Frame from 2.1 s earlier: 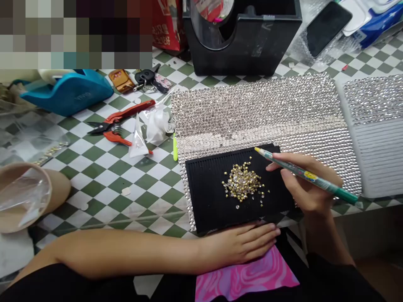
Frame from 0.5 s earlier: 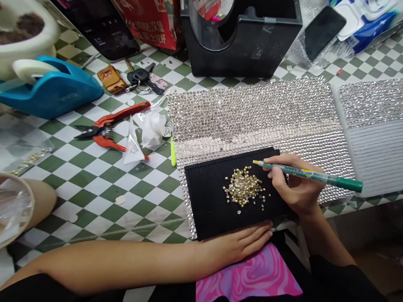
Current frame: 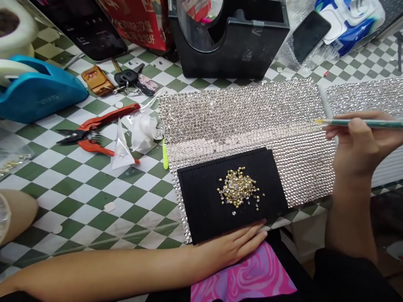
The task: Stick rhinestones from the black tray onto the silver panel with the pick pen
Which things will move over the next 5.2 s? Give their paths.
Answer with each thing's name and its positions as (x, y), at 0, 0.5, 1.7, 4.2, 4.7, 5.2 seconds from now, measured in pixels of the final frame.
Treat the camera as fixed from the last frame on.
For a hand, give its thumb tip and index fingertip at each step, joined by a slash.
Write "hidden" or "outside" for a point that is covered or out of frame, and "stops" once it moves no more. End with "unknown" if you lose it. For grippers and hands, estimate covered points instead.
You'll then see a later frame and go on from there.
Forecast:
green pick pen with yellow tip: (362, 123) (361, 119) (294, 175) hidden hidden (319, 197)
left hand: (241, 248)/(265, 236) (242, 247)/(264, 237) (241, 246)/(265, 235) (237, 245)/(256, 228) (224, 223)/(238, 204) (242, 251)/(264, 238)
right hand: (346, 124)/(341, 125) (334, 119)/(327, 118) (259, 172)/(252, 169) unknown

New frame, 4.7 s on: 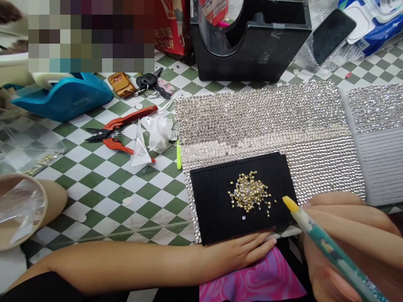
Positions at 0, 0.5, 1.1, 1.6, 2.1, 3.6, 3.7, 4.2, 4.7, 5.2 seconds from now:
green pick pen with yellow tip: hidden (341, 210) (316, 187) (314, 186) (315, 186) (314, 184) (318, 186) (317, 184) (391, 152) (381, 130)
left hand: (232, 226)/(246, 207) (250, 256)/(273, 244) (252, 251)/(274, 243) (252, 252)/(274, 244) (251, 251)/(274, 243) stops

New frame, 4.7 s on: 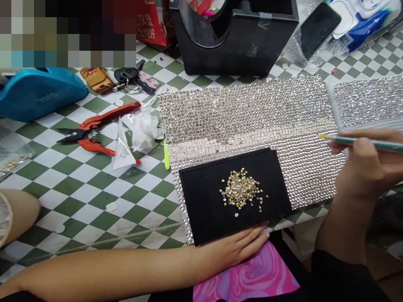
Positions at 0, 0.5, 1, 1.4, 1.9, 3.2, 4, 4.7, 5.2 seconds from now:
green pick pen with yellow tip: (373, 144) (364, 123) (373, 126) (316, 186) (300, 181) (363, 126) (297, 173) (296, 175) (292, 176)
right hand: (360, 138)/(361, 128) (334, 120)/(329, 120) (350, 123)/(345, 121) (272, 182)/(263, 177) (262, 178)/(256, 175) (336, 121)/(330, 119) (260, 172)/(252, 169) (260, 174)/(254, 172) (257, 174)/(250, 170)

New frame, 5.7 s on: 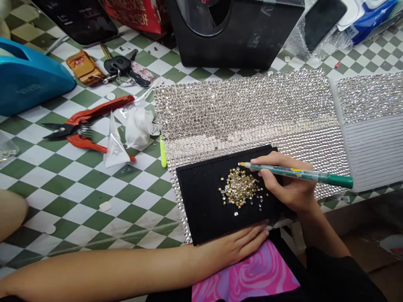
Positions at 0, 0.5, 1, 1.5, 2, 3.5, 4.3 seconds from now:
green pick pen with yellow tip: (297, 174) (338, 166) (375, 125) (371, 126) (338, 171) (361, 121) (365, 139)
right hand: (259, 171)/(252, 166) (286, 158)/(280, 151) (347, 121)/(339, 119) (346, 121)/(339, 118) (283, 164)/(276, 159) (334, 117)/(328, 118) (333, 134)/(325, 132)

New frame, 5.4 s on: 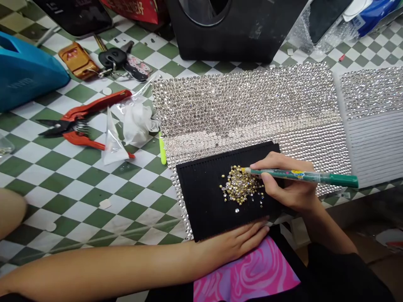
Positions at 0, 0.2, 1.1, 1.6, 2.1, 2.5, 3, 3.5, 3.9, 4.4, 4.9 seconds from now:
green pick pen with yellow tip: (300, 175) (325, 171) (362, 116) (347, 157) (299, 175) (300, 174) (359, 142) (361, 122) (353, 123) (361, 124) (302, 181)
right hand: (259, 174)/(252, 172) (274, 168)/(266, 165) (333, 112)/(327, 113) (301, 150)/(293, 148) (258, 174)/(251, 174) (259, 173)/(252, 173) (336, 133)/(331, 130) (339, 116)/(330, 114) (328, 118)/(322, 115) (337, 119)/(334, 114) (260, 179)/(247, 171)

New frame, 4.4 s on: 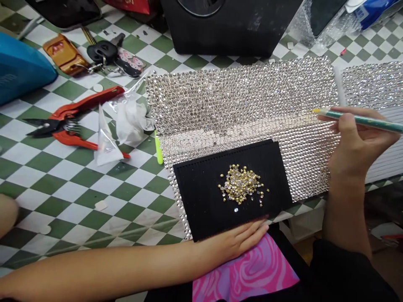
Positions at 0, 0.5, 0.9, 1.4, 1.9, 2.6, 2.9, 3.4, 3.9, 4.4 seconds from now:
green pick pen with yellow tip: (363, 121) (302, 181) (298, 179) (367, 116) (355, 115) (300, 178) (300, 175) (302, 178) (329, 143) (352, 115)
right hand: (339, 116)/(336, 111) (260, 179)/(246, 171) (260, 177)/(246, 171) (346, 113)/(345, 113) (331, 112)/(327, 111) (258, 173)/(249, 168) (257, 172)/(249, 169) (259, 174)/(250, 171) unknown

